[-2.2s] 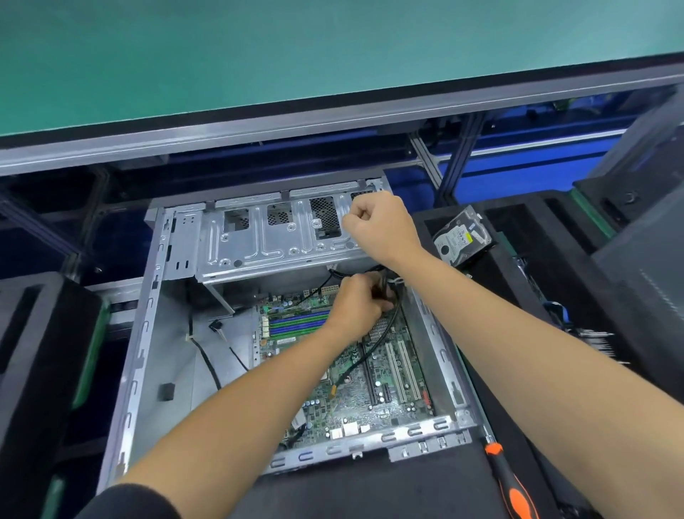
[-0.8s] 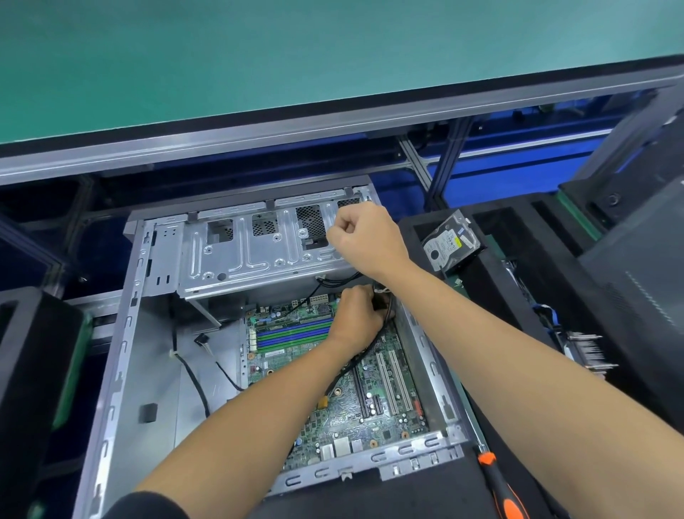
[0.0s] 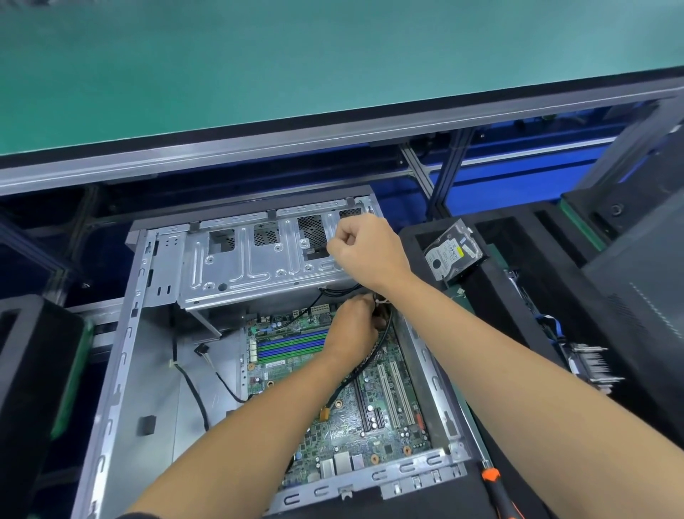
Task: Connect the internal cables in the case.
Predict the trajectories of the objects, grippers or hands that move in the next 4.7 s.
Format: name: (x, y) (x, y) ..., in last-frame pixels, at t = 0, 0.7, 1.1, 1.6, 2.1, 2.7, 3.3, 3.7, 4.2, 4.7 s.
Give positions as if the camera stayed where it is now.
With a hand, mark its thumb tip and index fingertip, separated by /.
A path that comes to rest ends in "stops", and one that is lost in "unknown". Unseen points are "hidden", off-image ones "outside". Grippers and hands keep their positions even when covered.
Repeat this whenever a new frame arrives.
left hand: (365, 319)/(373, 319) (344, 372)/(339, 365) (369, 337)/(370, 333) (384, 321)/(373, 321) (391, 317)/(380, 311) (389, 318)/(379, 317) (389, 320)/(376, 319) (391, 318)/(377, 318) (387, 319)/(376, 307) (389, 316)/(379, 305)

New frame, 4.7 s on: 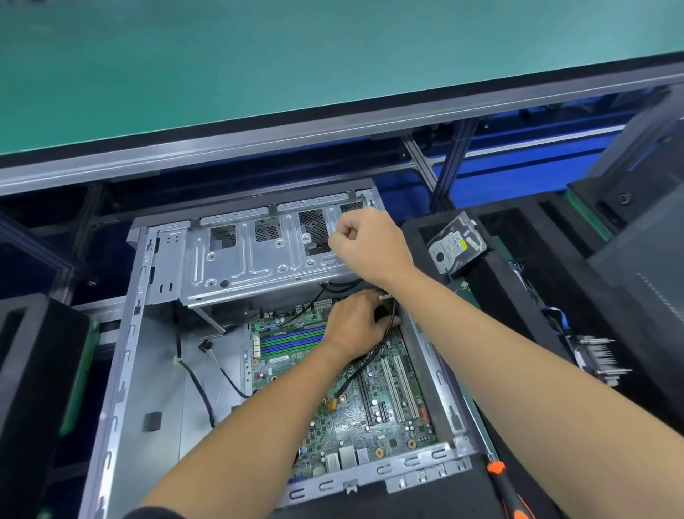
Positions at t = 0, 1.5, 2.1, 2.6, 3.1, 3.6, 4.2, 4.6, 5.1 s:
black cable with orange connector: (371, 357) (376, 353) (408, 369) (411, 359) (405, 364) (414, 355) (411, 346) (414, 365) (412, 363)
left hand: (393, 311)/(383, 301) (341, 415)/(332, 392) (395, 437)/(397, 424) (413, 424)/(404, 403) (390, 423)/(414, 416) (428, 412)/(422, 402) (431, 410)/(426, 387) (422, 435)/(412, 429) (420, 437)/(420, 432)

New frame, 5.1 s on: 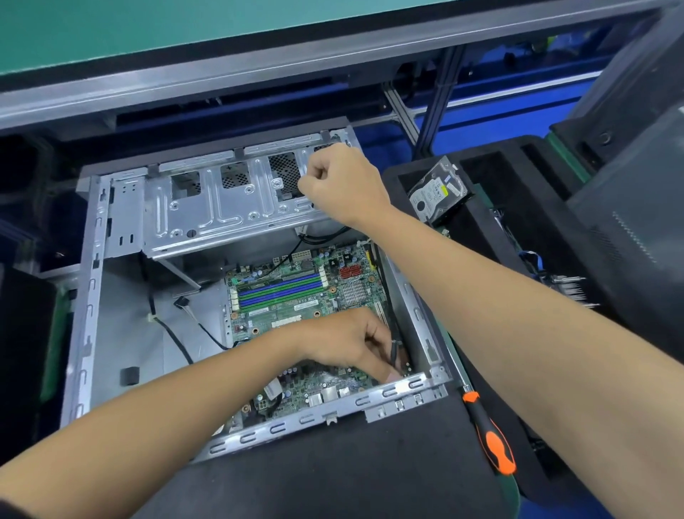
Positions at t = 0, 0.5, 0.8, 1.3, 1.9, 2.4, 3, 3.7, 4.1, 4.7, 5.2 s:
black cable with orange connector: (390, 305) (379, 313) (388, 308) (397, 299) stops
left hand: (399, 374)/(399, 370) (357, 391)/(366, 389) (374, 380)/(378, 375) (414, 359)/(403, 348) (407, 356)/(401, 338) (393, 338)/(392, 326) (416, 356)/(399, 349) (408, 359)/(390, 349) (405, 358)/(388, 351) (411, 360)/(388, 350) (411, 355)/(388, 345)

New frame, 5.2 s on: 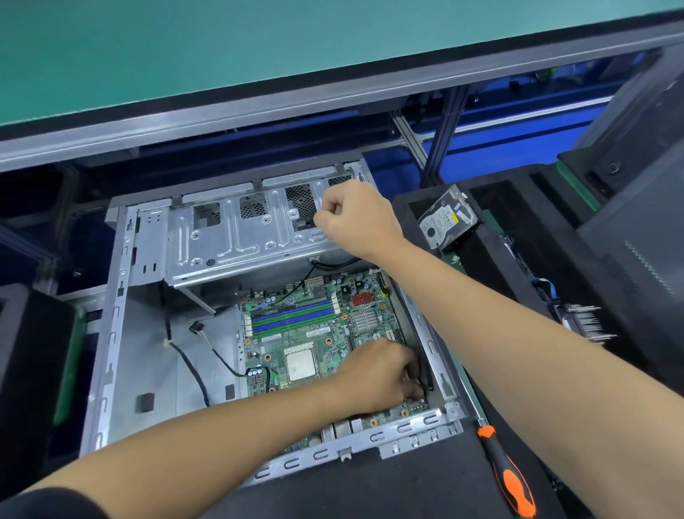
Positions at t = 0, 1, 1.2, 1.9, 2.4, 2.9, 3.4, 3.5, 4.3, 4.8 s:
thin black cable with white tag: (192, 370) (192, 370) (192, 370) (192, 370) (192, 370) (192, 370) (218, 414) (222, 419) (237, 363) (253, 360)
left hand: (424, 387)/(401, 376) (417, 384)/(399, 384) (419, 385)/(401, 385) (423, 383)/(403, 380) (420, 383)/(400, 380) (417, 380)/(408, 375) (235, 336)/(240, 335) (227, 374)/(252, 354) (282, 313)/(278, 324) (233, 333)/(251, 340)

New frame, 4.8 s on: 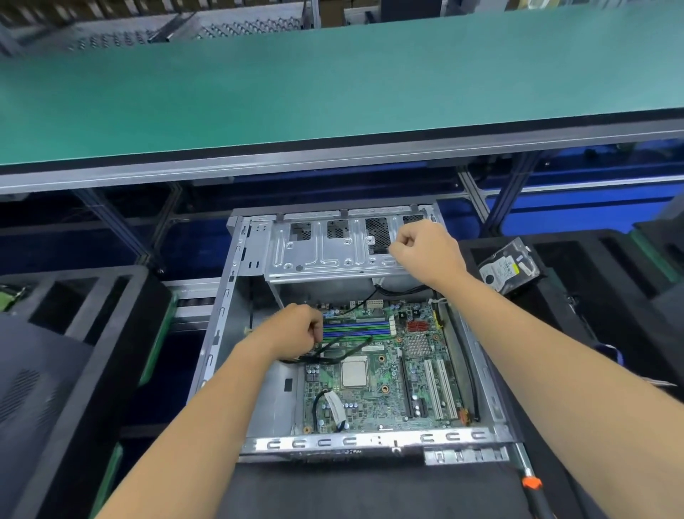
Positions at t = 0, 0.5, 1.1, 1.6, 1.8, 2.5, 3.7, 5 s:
thin black cable with white tag: (315, 360) (337, 382) (305, 369) (367, 396) (371, 396) (347, 376) (342, 424) (357, 396)
left hand: (303, 332)/(318, 341) (344, 355)/(344, 351) (325, 342)/(352, 357) (406, 346)/(391, 332) (404, 334)/(399, 334) (396, 318)/(409, 310) (451, 375)/(447, 370) (404, 291)/(394, 308)

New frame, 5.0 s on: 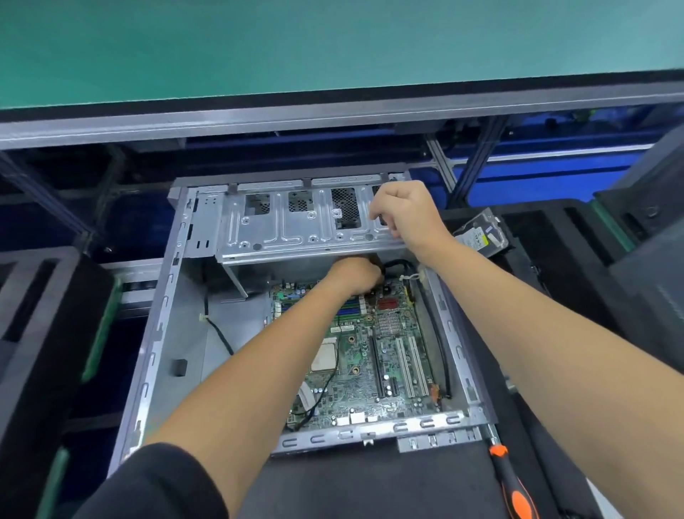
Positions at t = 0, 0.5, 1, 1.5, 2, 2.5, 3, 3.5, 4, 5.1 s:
thin black cable with white tag: (326, 383) (342, 384) (338, 368) (331, 376) (280, 326) (311, 351) (318, 358) (335, 349) (349, 348) (345, 340)
left hand: (374, 268)/(363, 286) (377, 269)/(385, 278) (383, 273)/(393, 268) (385, 272)/(398, 273) (396, 280)/(392, 287) (384, 293)/(372, 299) (382, 273)/(392, 272) (389, 276)/(395, 273) (389, 268)/(393, 267) (385, 268)/(390, 272)

